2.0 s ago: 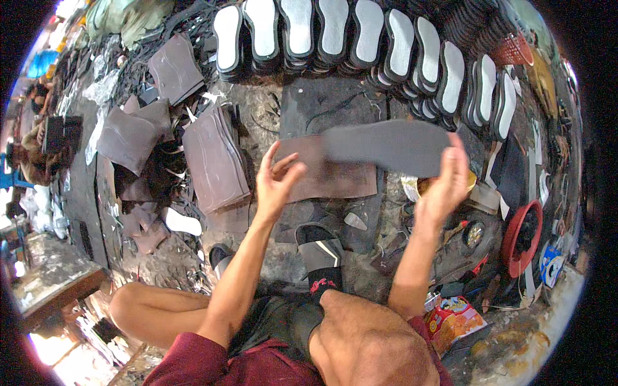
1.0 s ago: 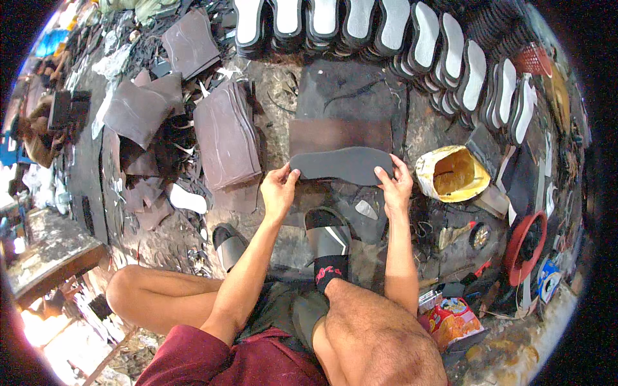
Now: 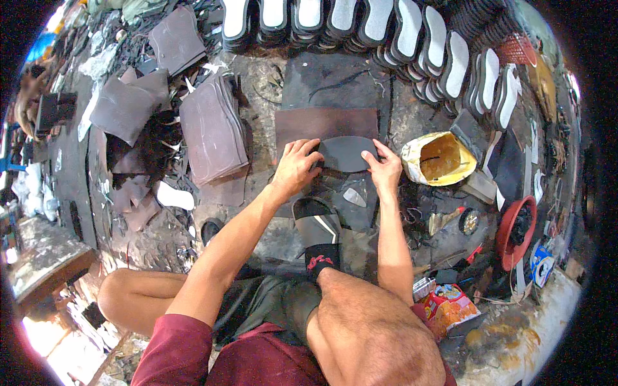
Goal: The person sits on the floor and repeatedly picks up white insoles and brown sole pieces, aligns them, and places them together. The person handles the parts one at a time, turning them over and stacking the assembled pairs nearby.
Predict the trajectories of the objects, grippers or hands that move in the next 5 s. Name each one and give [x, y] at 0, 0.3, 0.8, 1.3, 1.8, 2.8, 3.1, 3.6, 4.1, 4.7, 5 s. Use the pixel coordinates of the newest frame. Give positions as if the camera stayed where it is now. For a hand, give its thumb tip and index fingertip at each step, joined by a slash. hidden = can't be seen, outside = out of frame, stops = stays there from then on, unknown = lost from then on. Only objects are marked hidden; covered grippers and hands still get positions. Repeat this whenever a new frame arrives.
black sole with white insole: [333, 153] [337, 148] [333, 133] [326, 113] stops
brown rectangular sheet: [326, 130] [331, 129] [352, 122] [347, 141] [335, 130] [335, 130] [335, 130] [335, 130] [335, 130] [335, 130] [325, 128]
black sole with white insole: [489, 80] [489, 80] [489, 80] [489, 80] [484, 77] [357, 63] [319, 93] [361, 107] [323, 147] [321, 154] [322, 152]
left hand: [317, 172]/[321, 158] [321, 164]/[327, 148] [316, 153]/[329, 138] [325, 141]/[319, 126] [317, 166]/[317, 149] [363, 124]/[354, 105] [340, 117]/[338, 108] [333, 136]/[319, 93] [277, 138]/[270, 131] [278, 144]/[271, 137] [279, 142]/[270, 134]
right hand: [362, 154]/[375, 142] [379, 159]/[399, 154] [376, 142]/[401, 115] [385, 122]/[390, 114] [468, 82]/[493, 85] [390, 125]/[423, 69] [382, 141]/[416, 101] [379, 119]/[421, 72] [367, 151]/[376, 138] [359, 158]/[369, 149] [360, 157]/[378, 150]

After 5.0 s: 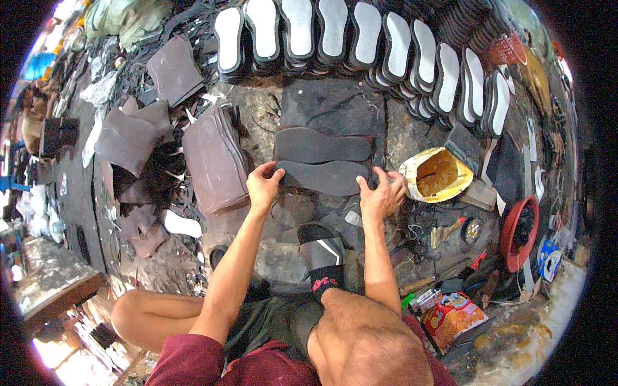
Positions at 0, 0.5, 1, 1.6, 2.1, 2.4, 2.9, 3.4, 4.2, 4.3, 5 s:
brown rectangular sheet: [323, 162] [256, 193] [231, 262] [184, 370] [245, 287] [310, 244] [299, 232] [290, 221] [129, 147] stops
black sole with white insole: [323, 178] hidden hidden [290, 270] hidden hidden hidden hidden hidden hidden hidden
brown rectangular sheet: [213, 161] [213, 161] [213, 161] [213, 161] [213, 161] [213, 161] [213, 161] [213, 161] [213, 161] [229, 158] [270, 194]
left hand: [282, 170]/[273, 161] [261, 157]/[274, 151] [244, 151]/[271, 145] [243, 214]/[293, 227] [247, 166]/[257, 156] [297, 244]/[310, 151] [281, 194]/[292, 181] [252, 158]/[265, 177] [198, 153]/[191, 146] [201, 138]/[194, 128] [324, 236]/[320, 220]
right hand: [361, 179]/[378, 171] [310, 252]/[309, 249] [313, 195]/[334, 136] [312, 274]/[340, 271] [306, 244]/[340, 173] [312, 222]/[336, 169] [322, 182]/[318, 172] [304, 135]/[299, 122] [300, 172]/[301, 155] [295, 179]/[296, 164] [309, 171]/[313, 155]

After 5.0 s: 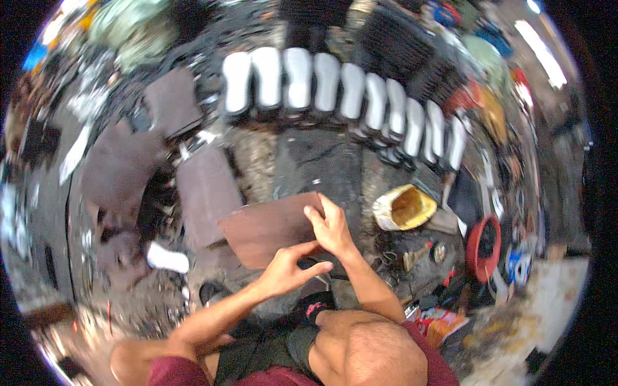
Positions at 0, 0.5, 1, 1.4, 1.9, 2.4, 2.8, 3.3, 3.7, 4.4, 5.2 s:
brown rectangular sheet: [273, 229] [334, 211] [325, 207] [325, 207] [325, 207] [339, 205] [351, 212] stops
black sole with white insole: [436, 130] [436, 130] [430, 131] [356, 156] [381, 162] [431, 190] [382, 193] [317, 223] [322, 230] [320, 220] [317, 224]
black sole with white insole: hidden hidden hidden [358, 163] [211, 197] [219, 199] stops
left hand: [325, 262]/[317, 251] [299, 233]/[294, 211] [292, 233]/[293, 221] [367, 217]/[342, 182] [212, 219]/[197, 205] [310, 206]/[313, 200] [323, 193]/[320, 185] [281, 229]/[272, 224] [280, 232]/[276, 221] [280, 229]/[273, 220] [285, 235]/[280, 225]
right hand: [306, 210]/[307, 197] [429, 139]/[440, 133] [427, 135]/[451, 128] [369, 178]/[392, 156] [398, 193]/[388, 166] [428, 198]/[436, 188] [390, 199]/[395, 189] [352, 227]/[361, 213] [363, 229]/[374, 225] [361, 227]/[370, 213] [351, 226]/[359, 213]

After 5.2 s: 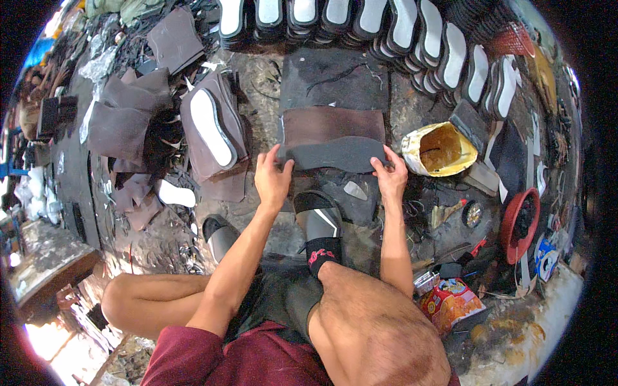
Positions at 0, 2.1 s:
black sole with white insole: [334, 154] [304, 132]
black sole with white insole: [212, 127] [326, 152]
right hand: [373, 160]/[384, 146] [374, 138]/[384, 118]

